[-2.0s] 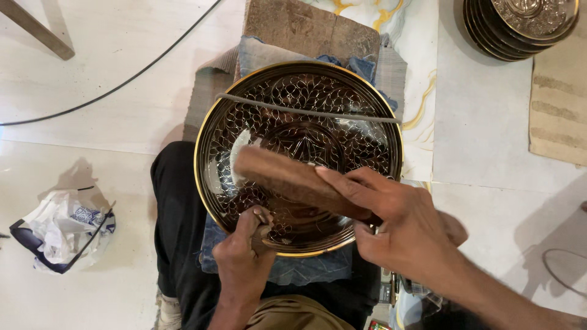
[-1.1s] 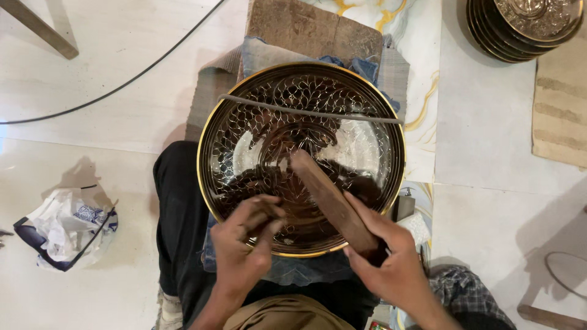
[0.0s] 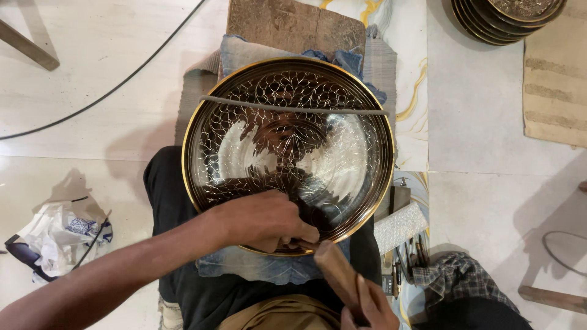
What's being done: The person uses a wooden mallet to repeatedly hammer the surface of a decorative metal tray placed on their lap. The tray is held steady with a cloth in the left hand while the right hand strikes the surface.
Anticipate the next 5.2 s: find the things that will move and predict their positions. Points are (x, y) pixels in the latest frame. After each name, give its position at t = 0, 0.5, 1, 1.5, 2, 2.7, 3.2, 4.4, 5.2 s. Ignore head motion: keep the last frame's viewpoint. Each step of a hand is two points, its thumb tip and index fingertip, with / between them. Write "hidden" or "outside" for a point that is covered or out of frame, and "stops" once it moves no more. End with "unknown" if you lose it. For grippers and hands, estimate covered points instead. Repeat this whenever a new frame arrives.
wooden mallet stick: (356, 293) (349, 262) (327, 208) (360, 214) (358, 243) (377, 308) (352, 298) (370, 280) (331, 219)
small metal chisel: (303, 245) (268, 220) (263, 222) (269, 230) (287, 224) (304, 246) (301, 252) (298, 232) (262, 222)
left hand: (286, 235)/(301, 238) (259, 230)/(267, 212) (255, 232)/(259, 212) (263, 234)/(270, 214) (266, 240)/(284, 222) (281, 241)/(316, 245) (288, 250)/(294, 254) (266, 234)/(303, 223) (259, 233)/(259, 214)
right hand: (348, 302)/(359, 268) (344, 281)/(354, 238) (341, 239)/(311, 177) (365, 239)/(311, 189) (360, 271)/(351, 218) (352, 304)/(364, 267) (341, 286)/(355, 249) (357, 291)/(370, 259) (338, 244)/(314, 189)

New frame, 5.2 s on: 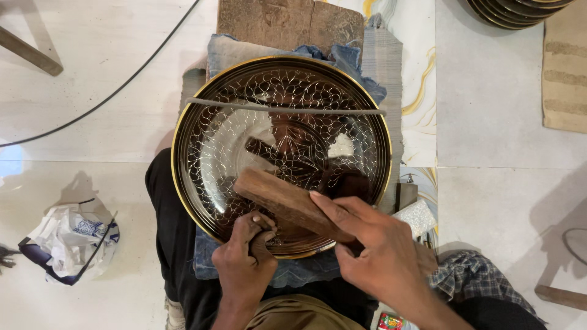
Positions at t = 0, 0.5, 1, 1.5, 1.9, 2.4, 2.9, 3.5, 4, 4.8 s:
wooden mallet stick: (330, 220) (354, 205) (356, 212) (368, 223) (364, 256) (376, 296) (367, 302) (365, 280) (365, 294) (375, 228)
small metal chisel: (262, 223) (260, 237) (271, 223) (281, 221) (290, 226) (301, 235) (306, 251) (306, 224) (311, 240) (284, 223)
left hand: (260, 233)/(259, 215) (264, 235)/(262, 225) (268, 242)/(273, 222) (267, 243)/(283, 223) (273, 238)/(300, 220) (293, 248)/(309, 237) (285, 245)/(315, 254) (295, 242)/(318, 220) (278, 225)/(321, 234) (266, 232)/(286, 210)
right hand: (338, 245)/(312, 190) (355, 219)/(288, 187) (368, 240)/(317, 183) (375, 261)/(352, 199) (365, 281)/(363, 225) (362, 306)/(378, 265) (355, 309)/(368, 276) (345, 295)/(359, 266) (354, 298)/(379, 274) (365, 247)/(367, 201)

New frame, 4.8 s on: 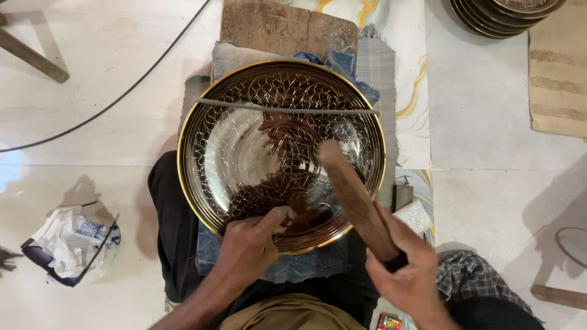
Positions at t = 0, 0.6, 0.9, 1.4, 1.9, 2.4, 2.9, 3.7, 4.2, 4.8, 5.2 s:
wooden mallet stick: (371, 225) (315, 211) (307, 201) (319, 206) (299, 195) (292, 198) (332, 229) (353, 265) (353, 275) (359, 286) (369, 246)
small metal chisel: (283, 223) (267, 221) (269, 221) (270, 237) (269, 222) (271, 222) (279, 232) (298, 223) (305, 230) (308, 238) (299, 219)
left hand: (266, 232)/(285, 210) (261, 228)/(265, 212) (264, 232)/(263, 209) (271, 230)/(268, 219) (263, 229)/(263, 215) (266, 235)/(269, 218) (269, 245)/(284, 227) (286, 229)/(305, 227) (277, 225)/(313, 226) (285, 221)/(322, 231) (269, 229)/(299, 216)
right hand: (362, 244)/(363, 198) (340, 240)/(310, 186) (337, 236)/(299, 178) (337, 221)/(276, 190) (335, 228)/(295, 180) (334, 229)/(284, 181) (357, 255)/(340, 203) (355, 298)/(365, 251) (346, 302)/(364, 264) (358, 306)/(376, 274) (377, 275)/(377, 233)

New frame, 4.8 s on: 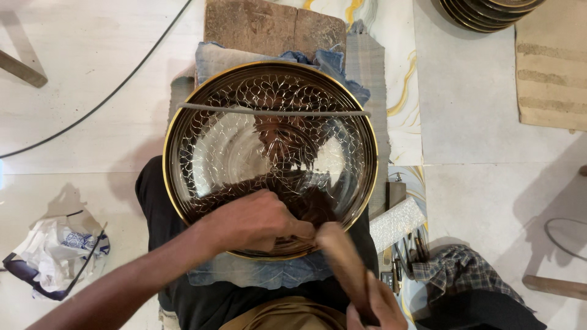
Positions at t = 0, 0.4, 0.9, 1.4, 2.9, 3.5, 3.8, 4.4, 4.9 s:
wooden mallet stick: (356, 284) (364, 245) (353, 218) (317, 207) (334, 221) (343, 235) (345, 248) (344, 272) (347, 269)
small metal chisel: (303, 240) (293, 221) (268, 232) (264, 223) (273, 228) (284, 230) (289, 229) (303, 230) (299, 232)
left hand: (279, 224)/(316, 233) (263, 232)/(293, 217) (265, 238)/(264, 210) (264, 241)/(255, 213) (266, 233)/(279, 216) (269, 241)/(293, 218) (269, 241)/(298, 218) (287, 225)/(315, 224) (286, 226)/(305, 230)
right hand: (355, 305)/(372, 272) (373, 273)/(372, 232) (375, 242)/(326, 189) (352, 240)/(306, 179) (353, 248)/(322, 193) (359, 261)/(352, 214) (359, 274)/(359, 224) (334, 297)/(355, 258) (343, 288)/(363, 259)

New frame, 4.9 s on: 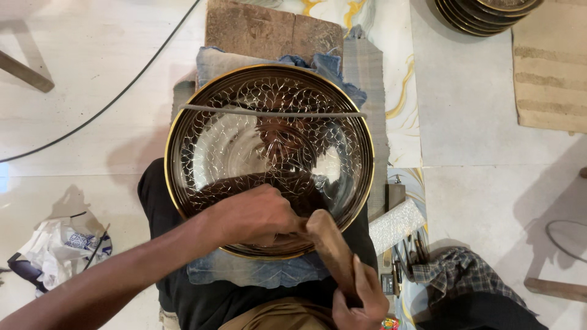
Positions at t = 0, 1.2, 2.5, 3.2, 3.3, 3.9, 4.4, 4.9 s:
wooden mallet stick: (347, 270) (345, 209) (325, 209) (340, 237) (340, 246) (342, 235) (313, 202) (335, 207)
small metal chisel: (298, 233) (267, 226) (271, 230) (271, 208) (275, 210) (271, 213) (267, 215) (262, 232)
left hand: (285, 227)/(304, 231) (266, 238)/(258, 206) (271, 234)/(276, 216) (271, 215)/(278, 205) (259, 224)/(281, 201) (260, 228)/(275, 221) (259, 227)/(263, 202) (266, 237)/(259, 214)
right hand: (342, 290)/(363, 260) (369, 238)/(314, 183) (353, 238)/(304, 182) (336, 265)/(346, 218) (336, 277)/(345, 231) (359, 260)/(361, 222) (357, 232)/(313, 178) (357, 231)/(291, 190)

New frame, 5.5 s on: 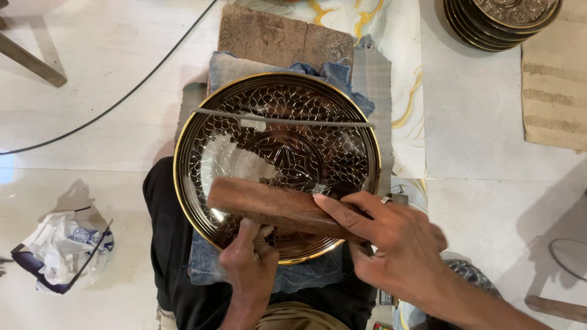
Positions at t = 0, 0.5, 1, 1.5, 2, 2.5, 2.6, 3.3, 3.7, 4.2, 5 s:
wooden mallet stick: (326, 217) (333, 237) (351, 252) (358, 241) (331, 220) (327, 226) (323, 225) (291, 201) (325, 218) (379, 260) (401, 239)
small metal chisel: (263, 231) (272, 225) (280, 220) (286, 220) (268, 228) (262, 217) (264, 219) (269, 229) (212, 218) (143, 204) hidden
left hand: (261, 240)/(260, 216) (264, 234)/(267, 234) (260, 228)/(284, 209) (254, 231)/(283, 218) (256, 233)/(268, 212) (265, 227)/(260, 207) (263, 229)/(257, 207) (266, 240)/(255, 205) (270, 242)/(270, 222) (159, 200)/(144, 192) (281, 269)/(271, 241)
right hand: (359, 244)/(314, 196) (364, 263)/(338, 216) (351, 279)/(360, 237) (354, 261)/(355, 220) (354, 254)/(325, 199) (331, 255)/(331, 204) (335, 255)/(326, 202) (332, 225)/(272, 182) (354, 239)/(302, 196) (388, 273)/(357, 242) (373, 262)/(387, 232)

